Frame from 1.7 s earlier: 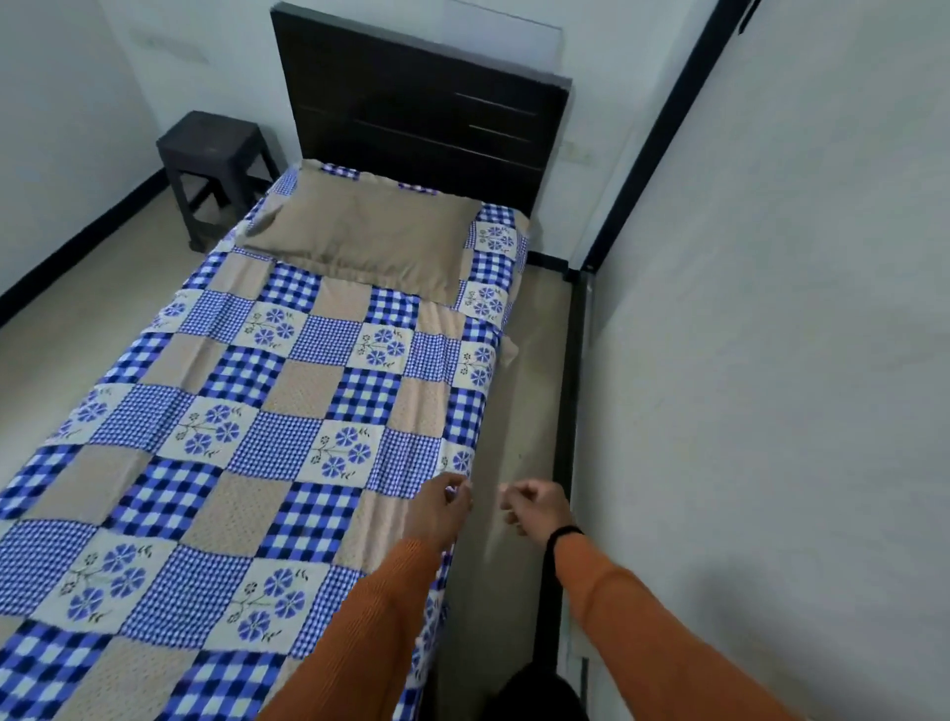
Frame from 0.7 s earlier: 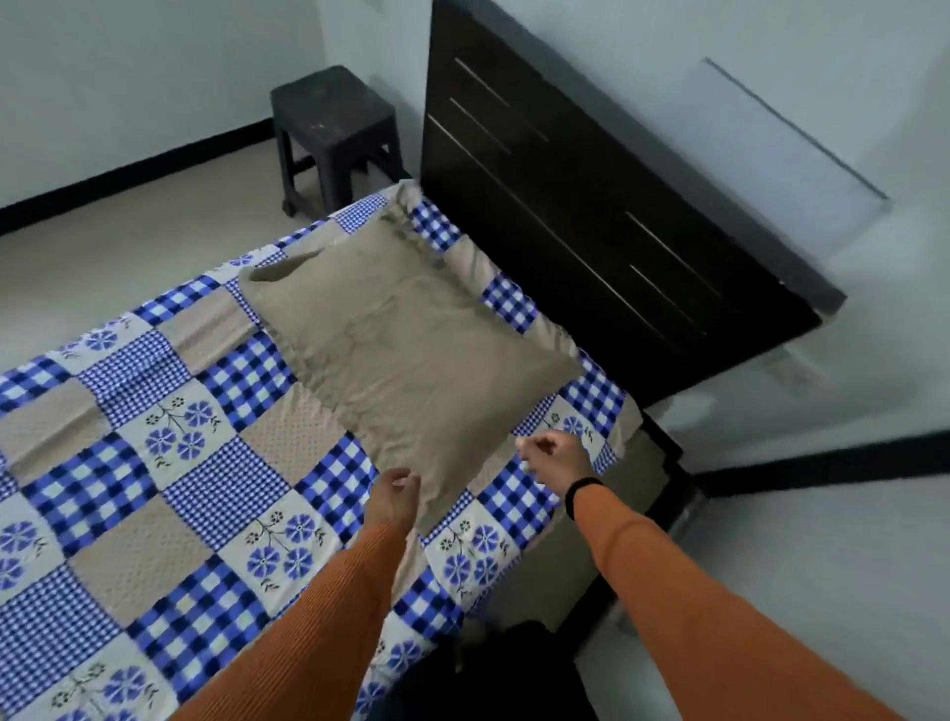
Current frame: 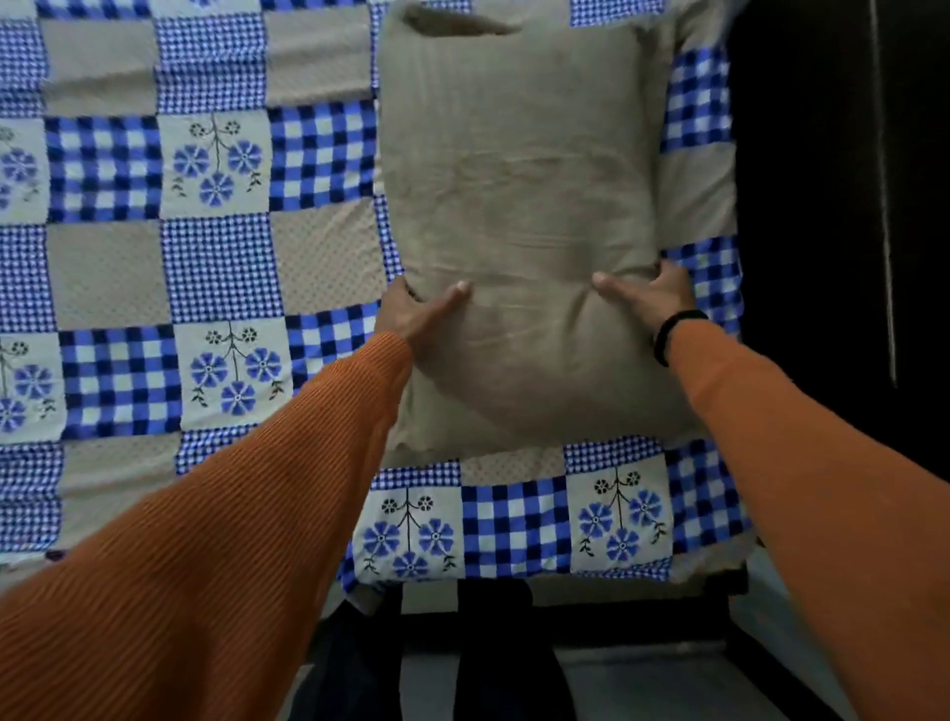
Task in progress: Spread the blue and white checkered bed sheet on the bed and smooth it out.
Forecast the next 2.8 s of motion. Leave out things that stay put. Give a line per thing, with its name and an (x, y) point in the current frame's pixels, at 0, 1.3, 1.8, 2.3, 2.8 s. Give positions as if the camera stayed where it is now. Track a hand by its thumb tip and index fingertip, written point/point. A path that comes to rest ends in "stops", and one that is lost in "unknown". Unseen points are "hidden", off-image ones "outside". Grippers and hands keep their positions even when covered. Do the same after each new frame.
beige pillow: (527, 238) (186, 294) stops
blue and white checkered bed sheet: (200, 297) (200, 297) (200, 297) (579, 302) (576, 283)
left hand: (468, 290)/(441, 286) (283, 349)/(284, 324) (589, 421)/(580, 408) (741, 474)/(717, 435) (774, 462)/(769, 433)
right hand: (593, 273)/(633, 264) (420, 364)/(441, 354) (731, 439)/(756, 442) (799, 485)/(791, 481) (738, 498)/(724, 495)

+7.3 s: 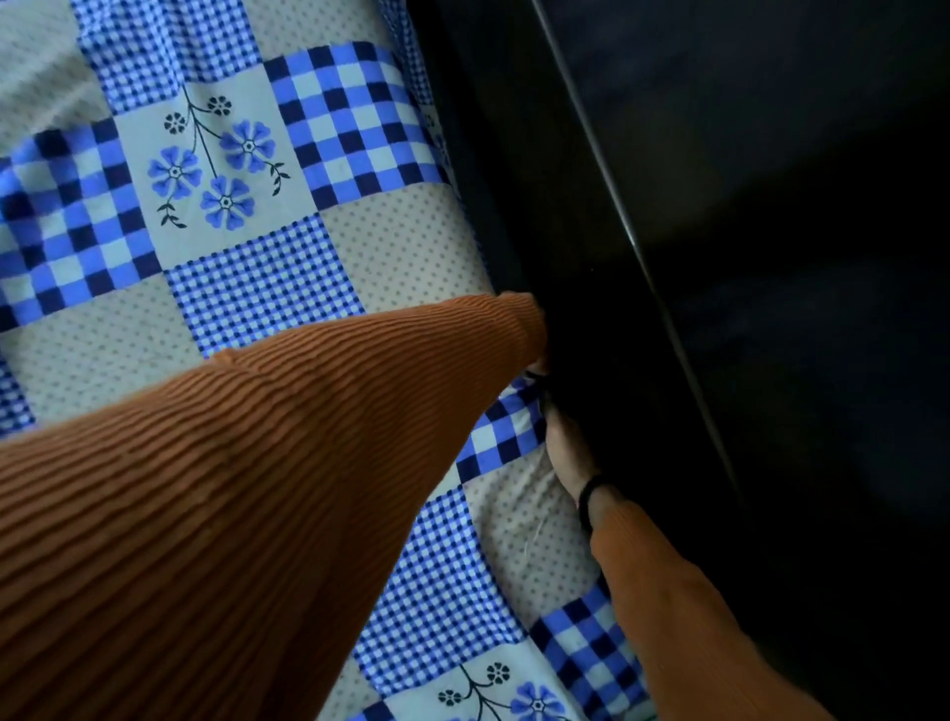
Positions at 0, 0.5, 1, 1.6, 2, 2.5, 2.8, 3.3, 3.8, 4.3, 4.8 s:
blue and white checkered bed sheet: (260, 260) (226, 210) (191, 158) (157, 192) (136, 200) (128, 228) (114, 232) outside stops

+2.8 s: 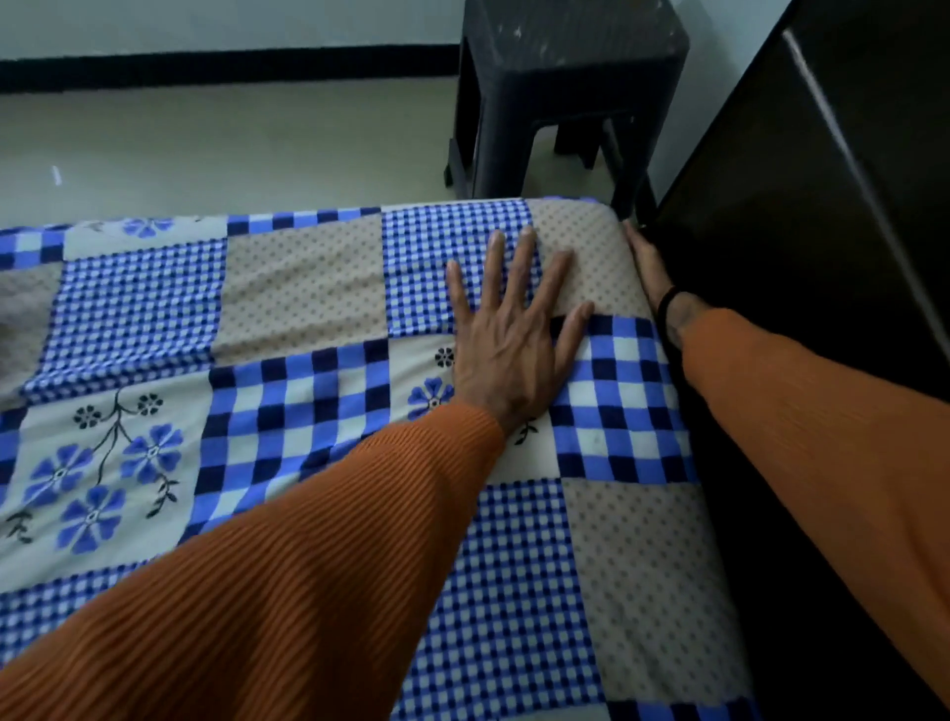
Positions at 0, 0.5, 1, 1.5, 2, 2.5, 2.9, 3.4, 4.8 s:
blue and white checkered bed sheet: (304, 409) outside stops
left hand: (580, 308)/(557, 249) (563, 472)/(518, 401) outside outside outside unknown
right hand: (619, 226)/(584, 247) (621, 399)/(685, 378) outside outside outside unknown

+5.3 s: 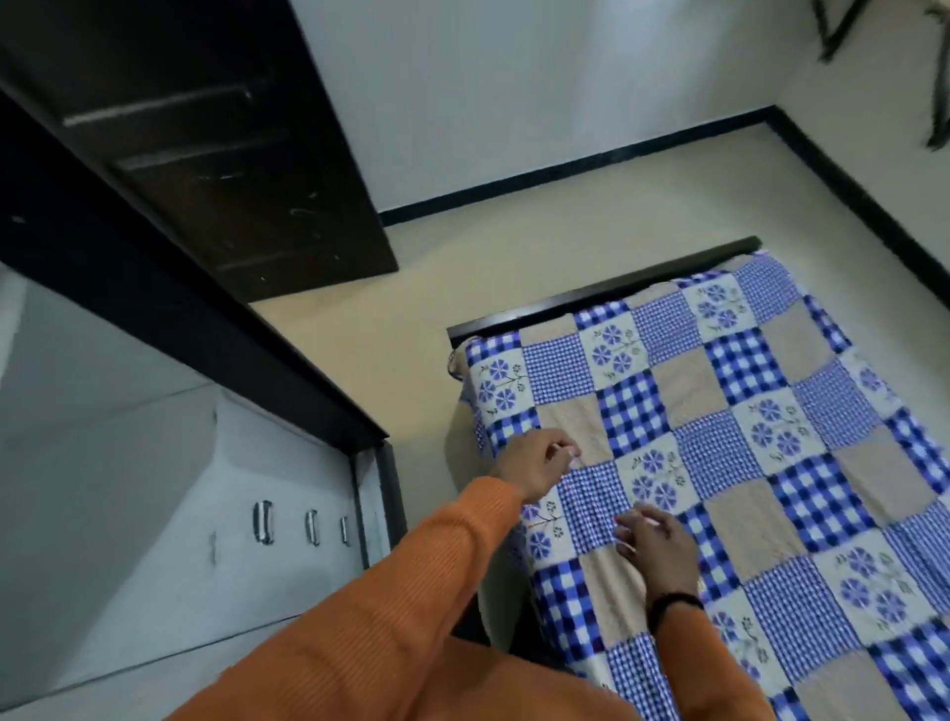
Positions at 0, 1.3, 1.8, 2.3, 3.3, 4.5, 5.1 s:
blue and white checkered bed sheet: (757, 505) (757, 505) (757, 505) (757, 505) (654, 304) (672, 275) (685, 304)
left hand: (569, 449)/(573, 457) (594, 53)/(601, 50) (660, 106)/(659, 106) (618, 270)/(626, 279) (617, 298)/(616, 301) (704, 253)/(701, 254) (742, 263)/(747, 264)
right hand: (633, 517)/(634, 511) (639, 155)/(645, 160) (626, 152)/(632, 170) (587, 279)/(586, 299) (587, 306)/(586, 308) (648, 264)/(644, 273) (698, 279)/(701, 278)

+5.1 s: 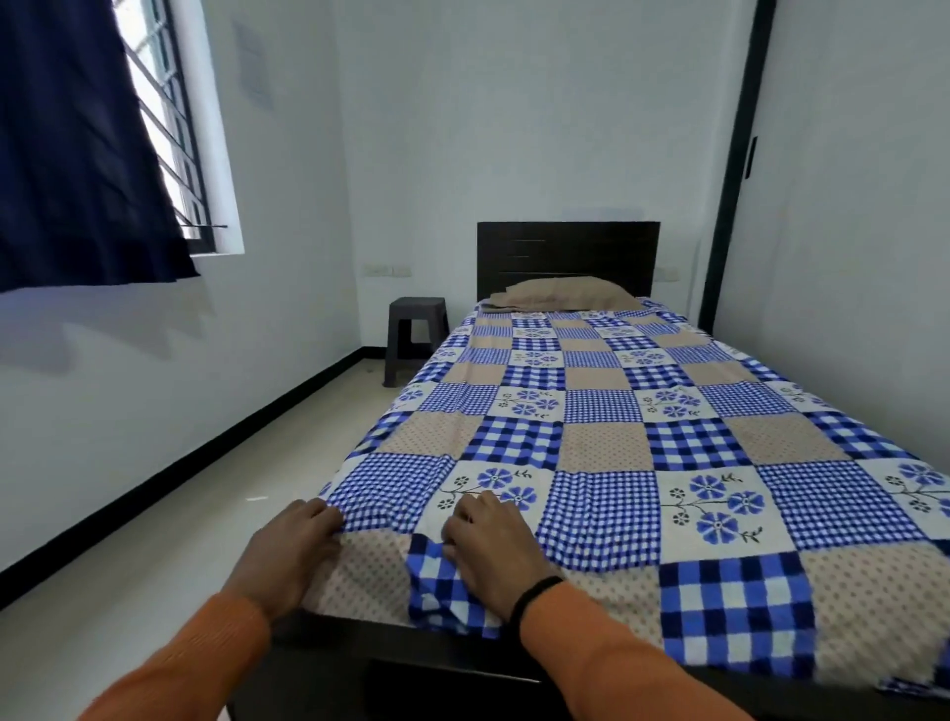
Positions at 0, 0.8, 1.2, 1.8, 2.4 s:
blue and white checkered bed sheet: (594, 416) (594, 424) (651, 427) (720, 431) (737, 434)
left hand: (338, 552)/(341, 540) (436, 586)/(421, 578) (842, 582)/(823, 547) outside outside
right hand: (450, 561)/(451, 548) (516, 589)/(520, 583) (922, 598)/(933, 560) outside outside

